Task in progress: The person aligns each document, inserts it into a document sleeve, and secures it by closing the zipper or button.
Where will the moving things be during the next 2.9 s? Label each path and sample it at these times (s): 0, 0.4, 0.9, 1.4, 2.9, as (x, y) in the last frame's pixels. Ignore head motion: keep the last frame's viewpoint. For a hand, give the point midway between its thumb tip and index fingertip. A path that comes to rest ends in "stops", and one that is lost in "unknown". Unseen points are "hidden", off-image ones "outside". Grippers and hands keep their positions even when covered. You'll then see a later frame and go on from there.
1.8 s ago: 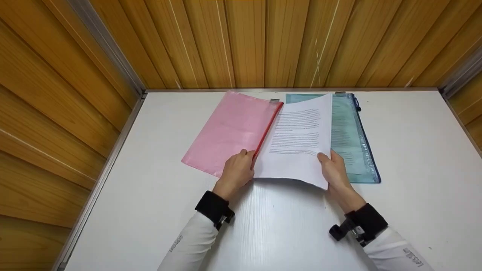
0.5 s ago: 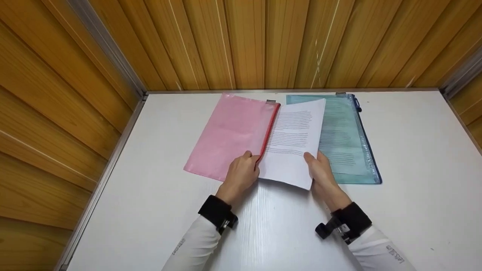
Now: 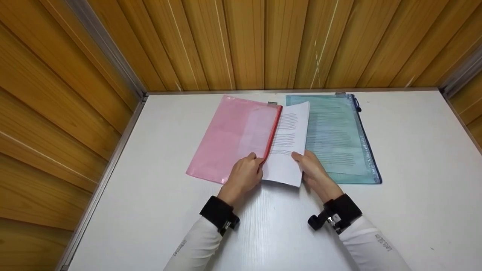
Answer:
right hand: (295, 152) (295, 155) (310, 159) (301, 157) unknown

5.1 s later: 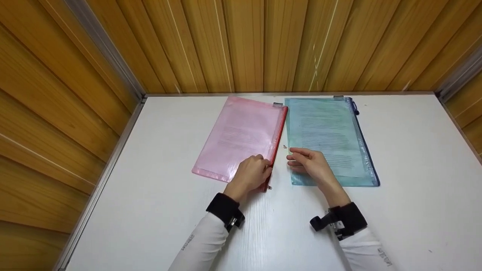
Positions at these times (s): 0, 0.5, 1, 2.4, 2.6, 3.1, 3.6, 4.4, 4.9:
pink document sleeve with red zipper: (242, 141) (242, 141) (242, 141) (243, 136) (243, 136) (243, 136) (243, 136) (266, 132) (273, 132)
white printed paper document: (241, 140) (241, 140) (241, 140) (243, 135) (242, 135) (243, 135) (242, 135) (265, 132) (272, 131)
left hand: (274, 171) (268, 178) (268, 185) (264, 169) (265, 169) (266, 170) (263, 171) (256, 169) (247, 165)
right hand: (295, 154) (300, 155) (303, 155) (272, 171) (271, 171) (275, 169) (275, 165) (292, 157) (309, 155)

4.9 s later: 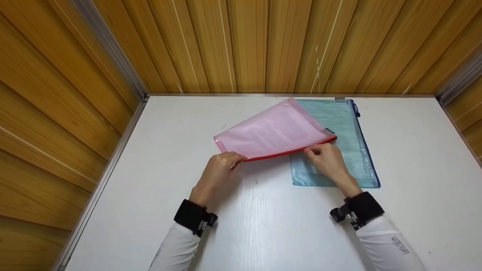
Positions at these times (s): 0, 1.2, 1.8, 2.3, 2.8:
left hand: (248, 165) (233, 159) (237, 158) (256, 163) unknown
right hand: (310, 156) (342, 152) (325, 152) (307, 158) unknown

